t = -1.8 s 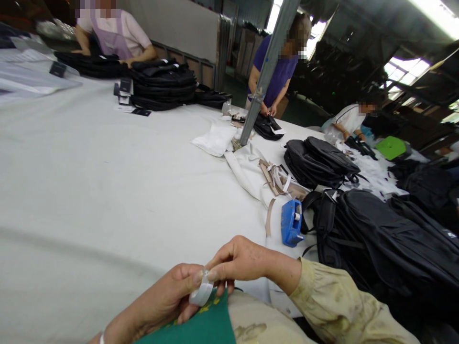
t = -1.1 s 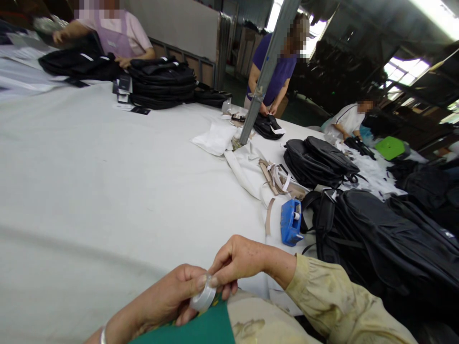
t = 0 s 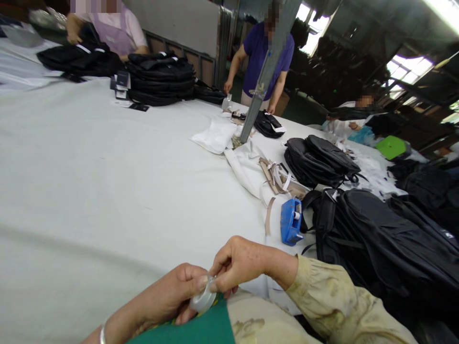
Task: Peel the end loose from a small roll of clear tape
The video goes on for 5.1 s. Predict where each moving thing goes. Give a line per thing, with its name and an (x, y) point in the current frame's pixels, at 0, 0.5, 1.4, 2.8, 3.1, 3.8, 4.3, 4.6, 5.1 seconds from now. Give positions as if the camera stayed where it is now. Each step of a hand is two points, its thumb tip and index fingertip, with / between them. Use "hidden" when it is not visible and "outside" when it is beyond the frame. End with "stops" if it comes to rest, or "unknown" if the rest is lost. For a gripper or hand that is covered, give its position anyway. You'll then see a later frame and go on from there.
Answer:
small roll of clear tape: (204, 294) (204, 294) (202, 282) (196, 261) (196, 261) (196, 262) (196, 261) (197, 263) (198, 266)
left hand: (209, 276)/(202, 307) (210, 277)/(206, 305) (209, 271)/(206, 285) (196, 258)/(196, 261) (196, 259)/(197, 260) (196, 259)/(196, 263) (195, 259)/(196, 261) (196, 261)/(197, 263) (198, 263)/(198, 267)
right hand: (211, 297)/(209, 288) (211, 289)/(209, 285) (209, 276)/(203, 269) (208, 258)/(204, 263) (208, 258)/(207, 264) (208, 257)/(206, 265) (210, 259)/(214, 268) (211, 261)/(214, 268) (214, 261)/(216, 271)

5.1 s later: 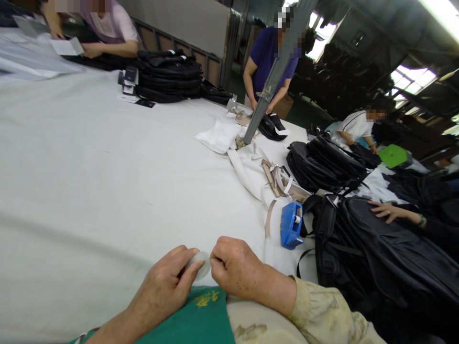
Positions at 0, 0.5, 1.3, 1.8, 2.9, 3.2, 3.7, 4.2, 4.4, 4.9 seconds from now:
small roll of clear tape: (200, 265) (201, 268) (197, 262) (198, 261) (198, 265) (198, 263) (199, 264) (194, 258) stops
left hand: (201, 262)/(200, 266) (200, 265)/(198, 273) (196, 262)/(197, 263) (197, 261)/(198, 261) (195, 267)/(198, 264) (194, 267)/(199, 262) (195, 268)/(203, 261) (191, 259)/(197, 254) (189, 261)/(197, 254) (188, 263)/(198, 251)
right hand: (216, 261)/(217, 271) (217, 265)/(219, 276) (210, 260)/(210, 269) (212, 260)/(214, 269) (215, 261)/(210, 267) (216, 264)/(212, 269) (215, 266)/(216, 274) (217, 259)/(212, 263) (224, 256)/(218, 260) (212, 255)/(205, 254)

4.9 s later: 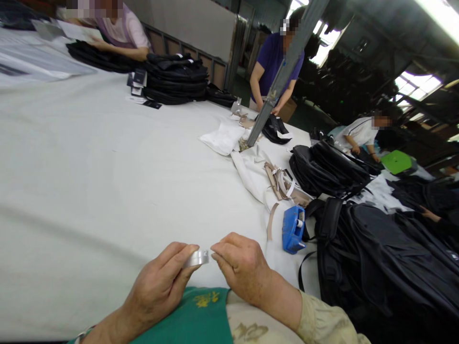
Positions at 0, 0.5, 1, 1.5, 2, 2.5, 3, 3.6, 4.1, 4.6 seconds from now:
small roll of clear tape: (196, 259) (202, 265) (207, 273) (207, 276) (207, 279) (208, 281) (209, 280) (210, 279) (206, 276) (206, 275)
left hand: (191, 263)/(202, 251) (197, 270)/(207, 257) (202, 277)/(212, 267) (201, 278)/(211, 272) (203, 281)/(211, 276) (203, 282)/(210, 278) (203, 282)/(210, 277) (202, 280)/(209, 275) (199, 276)/(209, 269) (199, 277)/(208, 271)
right hand: (216, 256)/(209, 255) (212, 263)/(209, 265) (207, 271)/(202, 278) (209, 275)/(203, 280) (206, 278)/(205, 284) (209, 280)/(205, 286) (213, 280)/(207, 284) (214, 279)/(205, 278) (208, 275)/(201, 277) (204, 277)/(202, 276)

